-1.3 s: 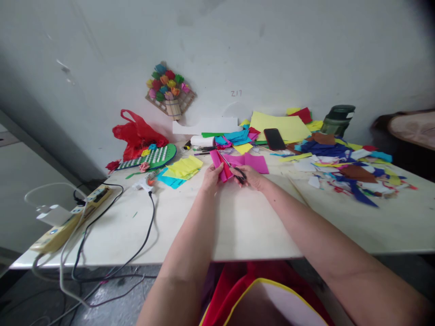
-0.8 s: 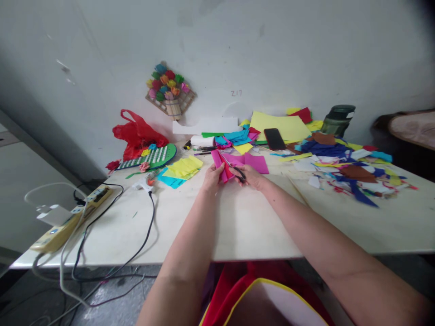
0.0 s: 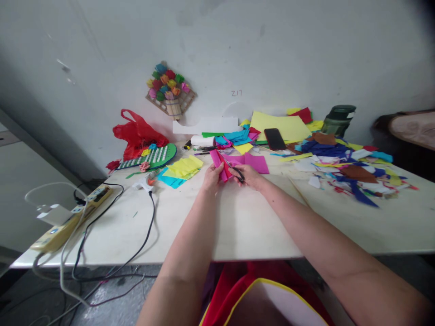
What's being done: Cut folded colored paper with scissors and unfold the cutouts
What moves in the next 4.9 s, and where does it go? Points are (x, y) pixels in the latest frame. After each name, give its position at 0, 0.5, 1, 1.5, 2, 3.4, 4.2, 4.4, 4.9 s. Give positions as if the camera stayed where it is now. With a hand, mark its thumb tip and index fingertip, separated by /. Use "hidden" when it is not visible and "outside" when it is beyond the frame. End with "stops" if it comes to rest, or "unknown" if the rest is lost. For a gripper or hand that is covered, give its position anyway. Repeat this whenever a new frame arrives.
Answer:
left hand: (225, 162)/(225, 162) (224, 163)/(223, 162) (221, 163)/(222, 163) (221, 162)/(221, 162) (222, 163)/(220, 164) (221, 163)/(220, 165) (216, 160)/(214, 163) stops
right hand: (228, 169)/(231, 175) (228, 168)/(231, 173) (224, 167)/(226, 170) (224, 168)/(226, 168) (225, 169)/(227, 169) (221, 174)/(223, 172) (224, 179)/(223, 174) (224, 182)/(222, 176) (223, 175)/(225, 176)

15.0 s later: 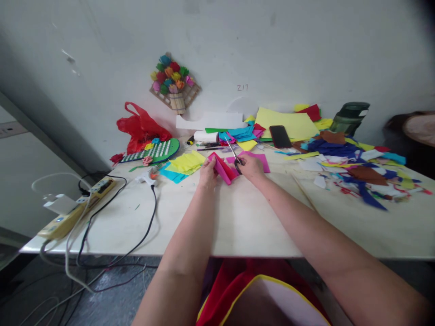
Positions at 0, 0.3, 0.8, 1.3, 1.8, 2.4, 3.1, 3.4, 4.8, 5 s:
black-handled scissors: (236, 157) (242, 161) (238, 168) hidden hidden hidden hidden hidden hidden hidden
folded pink and red paper: (223, 168) (221, 167) (223, 167) (224, 168) (229, 166) (228, 162) (229, 163) (230, 164) (226, 166) (230, 163)
left hand: (216, 155)/(217, 157) (211, 155)/(215, 156) (210, 155)/(216, 155) (212, 153)/(221, 156) (224, 153)/(232, 158) (224, 158)/(226, 160) (222, 157)/(226, 160) (223, 161)/(219, 157) (225, 159)/(223, 159) (224, 158)/(224, 160)
right hand: (233, 163)/(236, 160) (242, 166)/(244, 163) (241, 166)/(242, 166) (230, 170)/(228, 169) (232, 167)/(236, 171) (235, 165)/(235, 162) (235, 164)/(233, 159) (238, 164)/(234, 156) (235, 161)/(242, 166) (240, 158)/(243, 161)

